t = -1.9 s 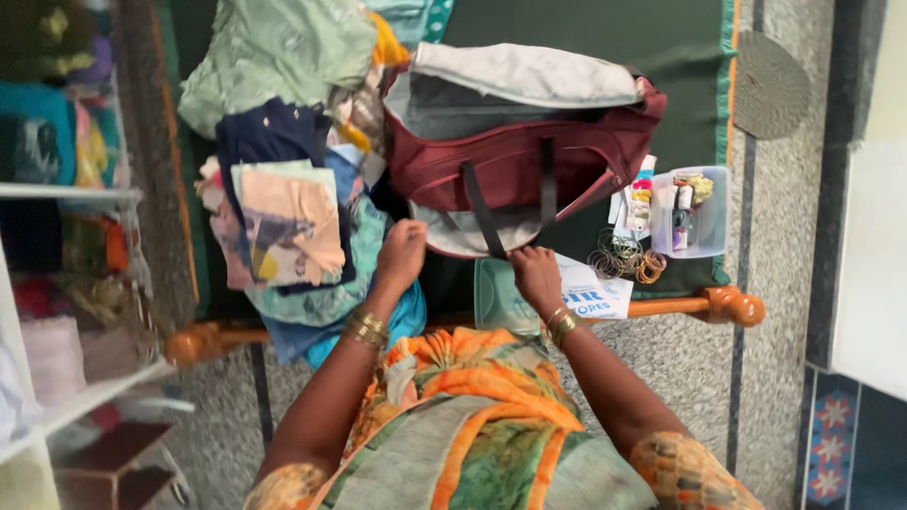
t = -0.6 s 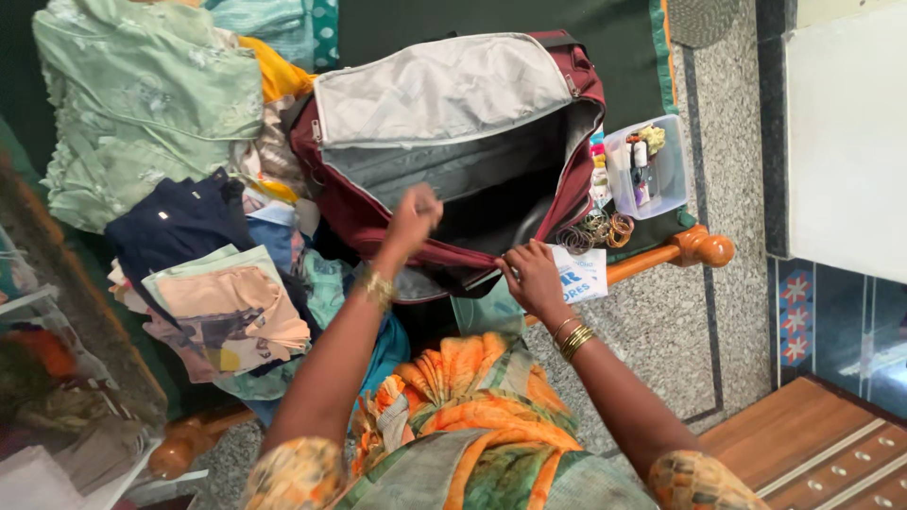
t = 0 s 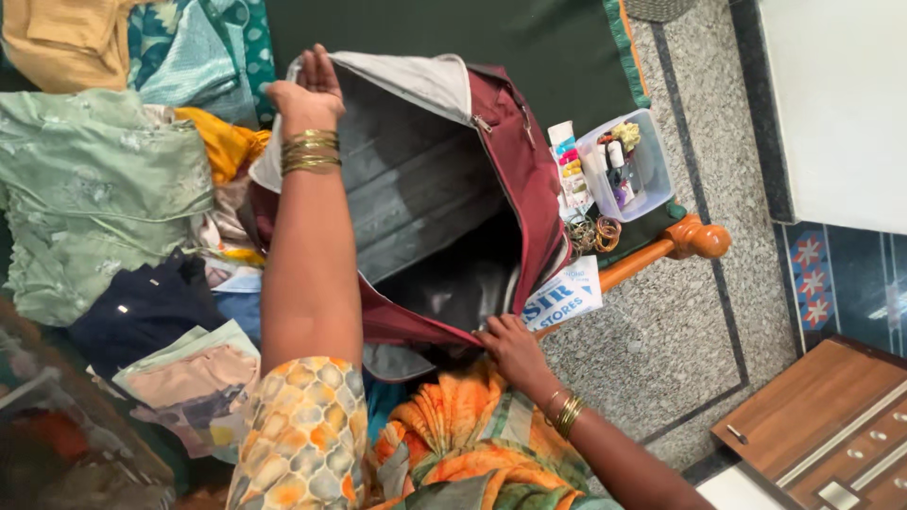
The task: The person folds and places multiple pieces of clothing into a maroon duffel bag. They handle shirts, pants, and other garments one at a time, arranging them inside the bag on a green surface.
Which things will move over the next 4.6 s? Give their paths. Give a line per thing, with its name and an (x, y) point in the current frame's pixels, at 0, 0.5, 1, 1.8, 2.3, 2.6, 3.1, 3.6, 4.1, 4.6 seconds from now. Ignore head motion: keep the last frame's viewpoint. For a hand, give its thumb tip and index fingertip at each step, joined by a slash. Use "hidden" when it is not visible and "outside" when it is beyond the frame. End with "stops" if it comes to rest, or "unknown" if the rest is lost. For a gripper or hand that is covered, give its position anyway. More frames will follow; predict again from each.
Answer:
maroon duffel bag: (414, 210) (418, 202) (422, 200) (424, 224) (425, 190) (424, 179) (423, 184) (423, 153) (418, 174) (394, 186)
left hand: (268, 76)/(311, 57) (360, 86)/(388, 101) (314, 82)/(355, 82) unknown
right hand: (489, 351)/(475, 329) (481, 329)/(471, 309) (488, 334)/(472, 313) (460, 314)/(464, 305) (452, 312)/(456, 300) (453, 309)/(453, 296) (471, 314)/(458, 291) (468, 288)/(465, 268) (415, 307)/(407, 280) (348, 343)/(336, 335)

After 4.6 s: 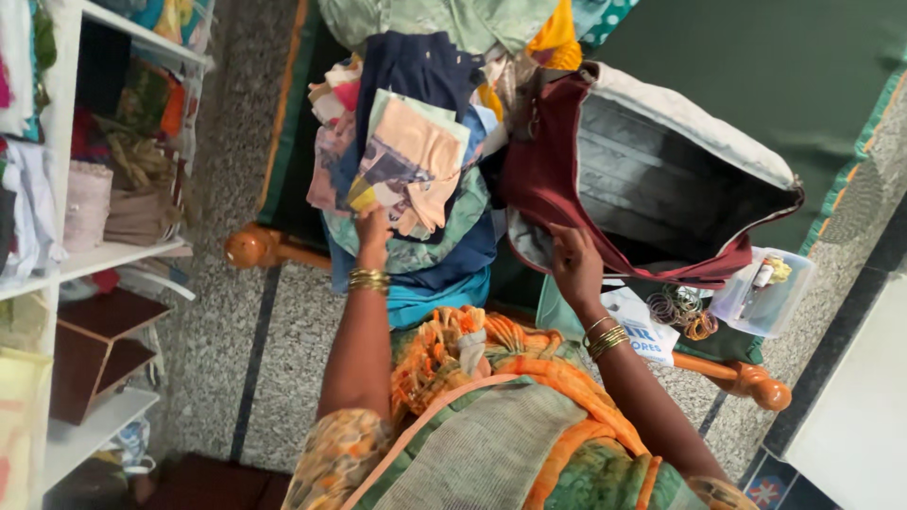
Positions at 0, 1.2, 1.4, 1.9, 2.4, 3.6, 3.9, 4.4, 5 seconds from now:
maroon duffel bag: (645, 177) (653, 177) (653, 177) (653, 177) (653, 177) (653, 189) (647, 204) (631, 201) (632, 195)
folded peach and pale green shirts: (408, 163) (422, 167) (419, 168) (423, 168) (448, 161) (718, 247) (704, 249) (694, 220) (655, 229)
left hand: (380, 201)/(384, 206) (391, 190)/(365, 183) (389, 198)/(359, 190) (404, 200)/(368, 191) (451, 193)/(442, 195) (618, 201)/(605, 196) (619, 249)/(614, 221) (658, 311)/(657, 292) (648, 312)/(656, 291)
right hand: (556, 240)/(553, 229) (522, 274)/(517, 262) (520, 276)/(515, 264) (518, 283)/(515, 272) (484, 269)/(497, 216) (759, 260)/(745, 246) (726, 251)/(713, 237) (700, 231)/(688, 221) (668, 247)/(656, 245)

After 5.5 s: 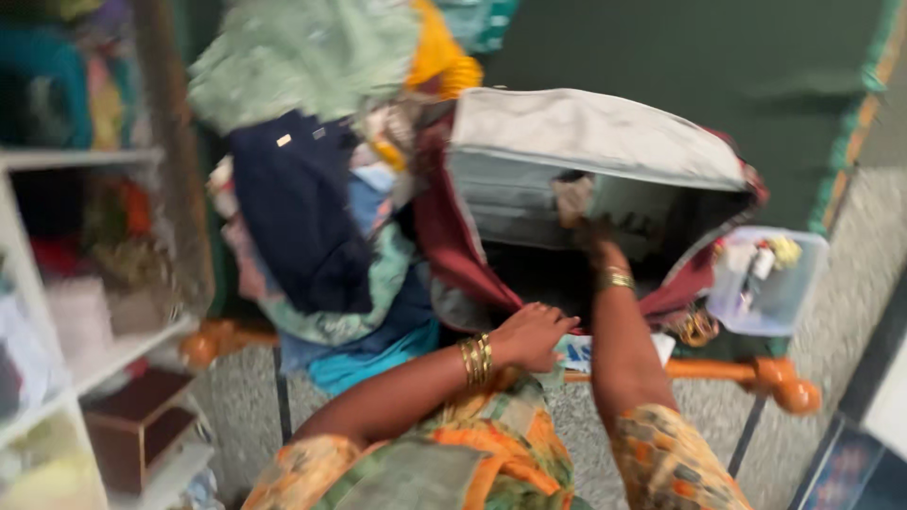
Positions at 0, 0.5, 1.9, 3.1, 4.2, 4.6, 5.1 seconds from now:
maroon duffel bag: (578, 210) (545, 198) (546, 204) (563, 212) stops
navy blue pants: (298, 213) (298, 213) (312, 200) (375, 221) (669, 194) (551, 339) (585, 272)
left hand: (562, 359)/(573, 321) (319, 258)/(314, 251) (261, 177)/(237, 188) (348, 257)/(352, 227) (567, 238)/(574, 231) (543, 253)/(621, 263) (471, 233)/(550, 229)
right hand: (595, 202)/(592, 203) (550, 238)/(549, 227) (519, 286)/(519, 278) (508, 296)/(524, 252) (694, 250)/(688, 238) (569, 431)/(556, 407) (604, 317)/(603, 284)

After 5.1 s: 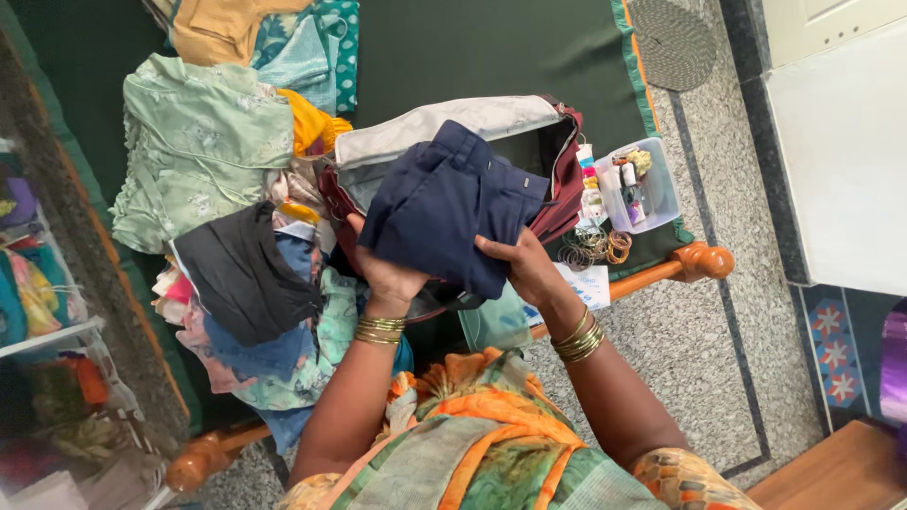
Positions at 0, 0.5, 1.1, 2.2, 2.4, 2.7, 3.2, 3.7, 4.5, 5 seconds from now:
maroon duffel bag: (453, 177) (453, 177) (453, 177) (453, 177) (453, 177) (453, 177) (453, 177) (435, 213) (408, 215) (402, 229)
navy blue pants: (451, 210) (460, 229) (508, 217) (485, 218) (498, 209) (480, 203) (488, 195) stops
dark grey garment: (244, 273) (244, 273) (244, 273) (244, 273) (244, 273) (244, 273) (244, 273) (235, 300) (240, 315) (376, 300)
left hand: (350, 216)/(412, 190) (392, 206)/(428, 217) (469, 218)/(492, 229) (480, 212)/(467, 203) (470, 221)/(469, 215) (344, 271)/(349, 265) (217, 268)/(183, 240) (220, 278)/(190, 241) (234, 332)/(226, 307) (359, 295)/(375, 282)
right hand: (480, 238)/(475, 216) (483, 235)/(478, 231) (523, 184)/(528, 186) (481, 225)/(492, 197) (466, 224)/(474, 199) (455, 213)/(458, 191) (449, 236)/(451, 227) (443, 253)/(444, 242) (407, 278)/(409, 260) (383, 313)/(384, 285)

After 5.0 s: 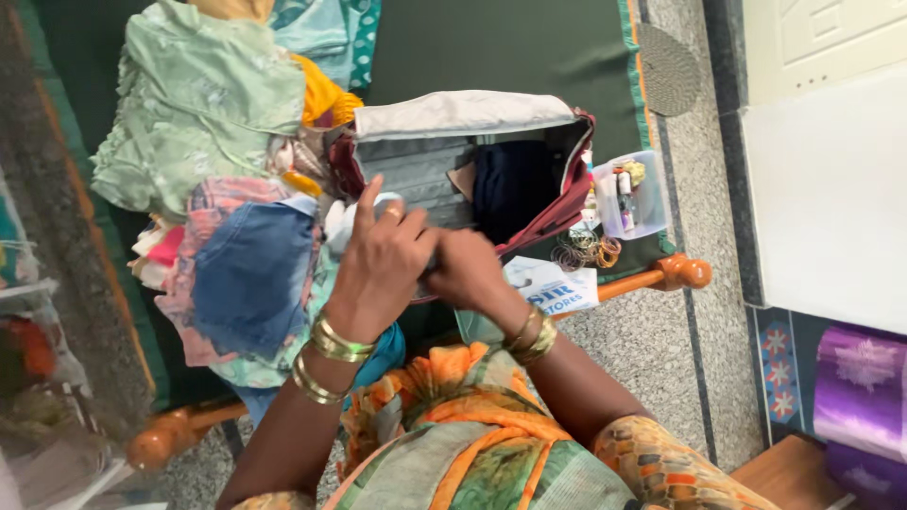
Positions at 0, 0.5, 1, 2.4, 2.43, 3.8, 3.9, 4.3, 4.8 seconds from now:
dark grey garment: (425, 252) (546, 192) (539, 161) (503, 184) (501, 181) (509, 179) stops
blue denim shorts: (255, 276) (255, 276) (255, 276) (255, 276) (255, 276) (258, 260) (277, 267) (451, 172) (507, 201)
left hand: (415, 243)/(432, 231) (460, 245)/(440, 234) (499, 213)/(486, 175) (438, 250)/(446, 240) (420, 243)/(429, 236) (262, 288)/(242, 276) (270, 288)/(254, 273) (399, 242)/(398, 214) (443, 226)/(446, 184)
right hand: (422, 269)/(423, 242) (567, 196)/(555, 191) (551, 159)/(534, 149) (474, 196)/(492, 181) (474, 194)/(491, 180) (355, 273)/(349, 230) (351, 287)/(340, 222) (449, 262)/(430, 170) (506, 215)/(499, 201)

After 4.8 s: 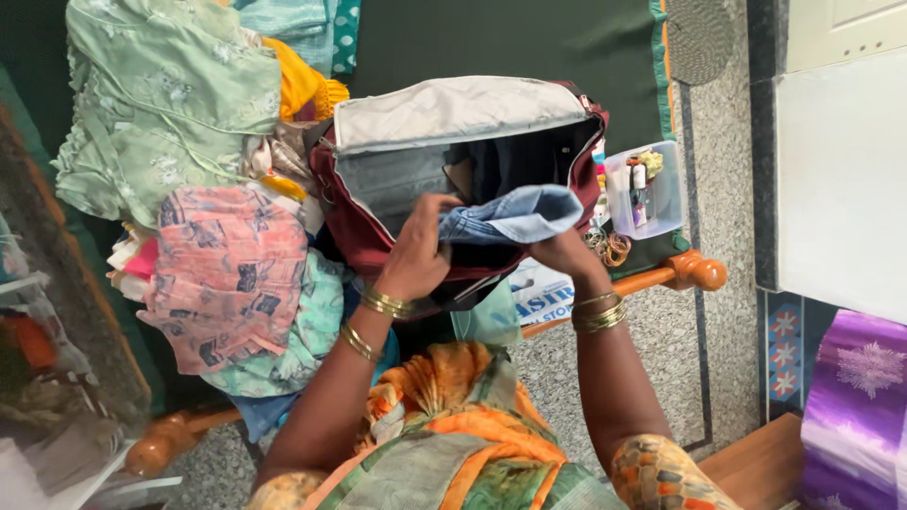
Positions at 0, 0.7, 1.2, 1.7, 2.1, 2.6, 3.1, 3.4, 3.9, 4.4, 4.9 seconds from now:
blue denim shorts: (510, 217) (462, 222) (437, 206) (436, 208) (442, 211) (440, 215) (426, 201) (424, 196) (404, 187) stops
pink patterned garment: (227, 276) (227, 276) (227, 276) (227, 276) (227, 276) (227, 276) (227, 276) (227, 276) (218, 263) (220, 273) (298, 303)
left hand: (440, 245)/(444, 199) (459, 303)/(450, 270) (467, 291)/(455, 271) (466, 293)/(456, 273) (464, 287)/(452, 275) (467, 279)/(452, 270) (469, 285)/(456, 279) (421, 252)/(428, 241) (196, 246)/(132, 236) (241, 262)/(220, 261) (270, 337)/(282, 318)
right hand: (509, 231)/(502, 215) (463, 236)/(458, 219) (448, 156)/(451, 140) (442, 204)/(465, 181) (454, 195)/(475, 188) (466, 213)/(480, 208) (431, 215)/(423, 174) (439, 213)/(439, 162) (442, 198)/(451, 185) (395, 217)/(392, 204) (312, 249)/(289, 245)

